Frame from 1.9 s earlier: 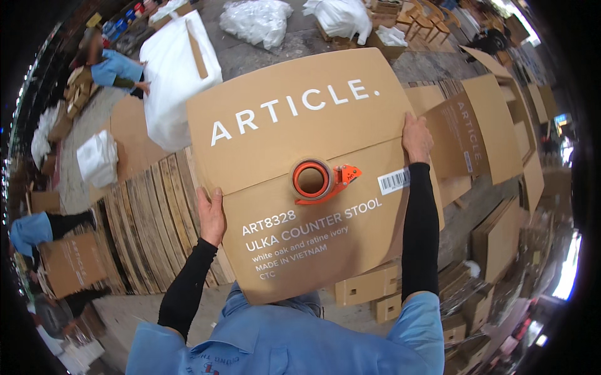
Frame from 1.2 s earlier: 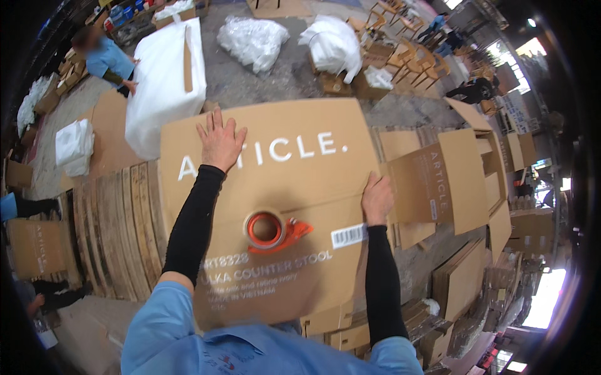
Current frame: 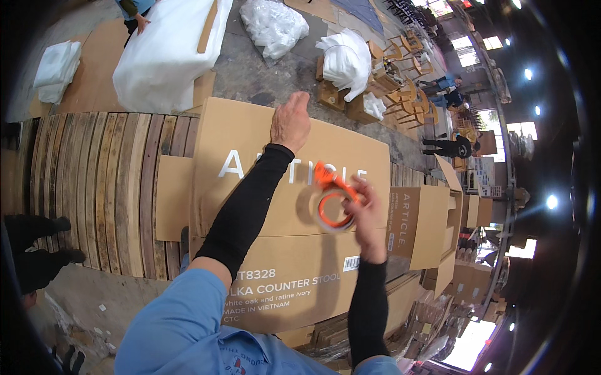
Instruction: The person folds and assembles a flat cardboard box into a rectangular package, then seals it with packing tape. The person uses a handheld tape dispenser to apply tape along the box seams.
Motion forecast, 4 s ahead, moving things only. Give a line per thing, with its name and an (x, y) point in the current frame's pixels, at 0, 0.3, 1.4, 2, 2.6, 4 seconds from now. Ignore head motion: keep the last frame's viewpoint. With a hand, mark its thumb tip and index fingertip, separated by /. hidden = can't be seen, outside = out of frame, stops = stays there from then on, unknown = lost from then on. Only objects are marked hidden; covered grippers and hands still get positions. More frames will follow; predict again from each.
orange tape dispenser with tape roll: (335, 199) (336, 121) (325, 309) (312, 342) (353, 335) (182, 276)
left hand: (302, 109)/(306, 96) (291, 99)/(292, 83) (317, 168)/(312, 147) (299, 321)/(299, 307) (299, 283)/(292, 264) (284, 251)/(270, 234)
right hand: (345, 204)/(350, 178) (338, 118)/(337, 106) (311, 316)/(311, 300) (300, 351)/(300, 339) (358, 328)/(355, 312) (197, 240)/(191, 228)

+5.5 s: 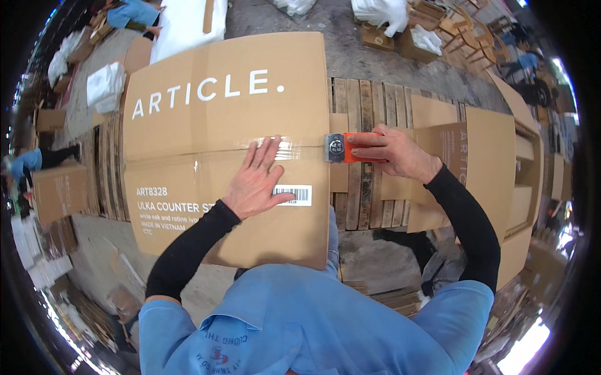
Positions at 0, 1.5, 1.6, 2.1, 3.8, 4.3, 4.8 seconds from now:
orange tape dispenser with tape roll: (351, 147) (364, 102) (308, 73) (368, 99) (375, 212) (379, 172) (380, 123)
left hand: (293, 197)/(273, 174) (357, 169)/(343, 156) (325, 148)/(304, 141) (317, 131)/(304, 116) (356, 233)/(341, 211) (351, 229)/(349, 221) (335, 186)/(322, 179)
right hand: (377, 165)/(357, 155) (364, 110)/(351, 101) (316, 78)/(299, 69) (376, 99)/(366, 100) (393, 218)/(375, 213) (346, 198)/(347, 194) (396, 115)/(377, 118)

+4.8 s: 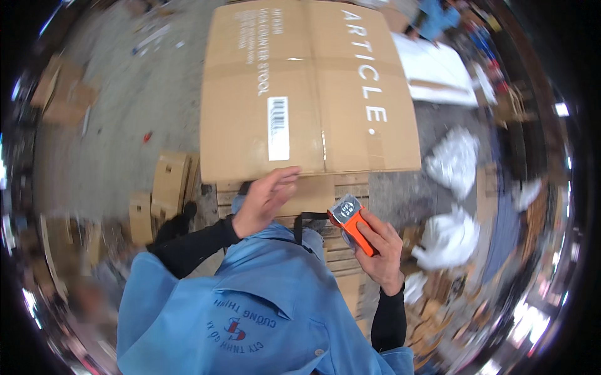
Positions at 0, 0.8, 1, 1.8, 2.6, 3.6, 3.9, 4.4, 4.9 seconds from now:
orange tape dispenser with tape roll: (354, 225) (317, 221) (317, 202) (266, 190) (262, 183) (310, 182) (374, 174) (432, 173) (435, 175)
left hand: (293, 187)/(297, 175) (287, 210)/(286, 214) (285, 187)/(283, 197) (199, 177)/(198, 193) (210, 161)/(208, 169) (203, 150)/(196, 155) (194, 153)/(191, 160) (174, 168)/(168, 174) (186, 174)/(165, 180)
right hand: (362, 241)/(360, 221) (347, 221)/(321, 224) (345, 206)/(317, 206) (293, 197)/(263, 189) (284, 188)/(257, 182) (336, 189)/(310, 184) (396, 185)/(374, 178) (449, 186)/(436, 179) (448, 187)/(438, 180)

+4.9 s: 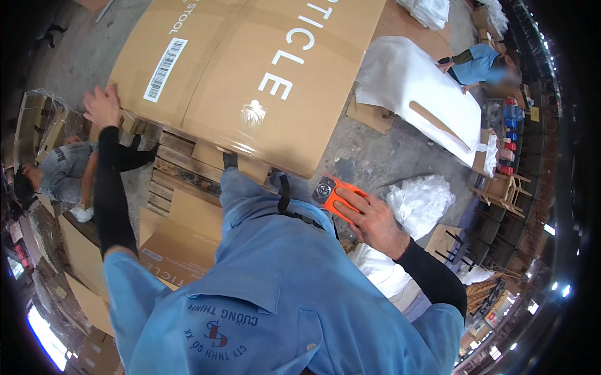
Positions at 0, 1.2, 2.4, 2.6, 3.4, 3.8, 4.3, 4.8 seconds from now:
orange tape dispenser with tape roll: (340, 198) (329, 129) (278, 146) (289, 89) outside outside outside hidden
left hand: (114, 85)/(99, 86) (149, 81)/(128, 92) (241, 170)/(259, 142) (223, 146)/(212, 146) (303, 47)/(291, 60) (303, 47)/(295, 60) outside (359, 10)/(344, 11)
right hand: (352, 222)/(337, 204) (331, 147)/(339, 117) (291, 151)/(270, 123) (298, 97)/(283, 71) outside outside outside outside

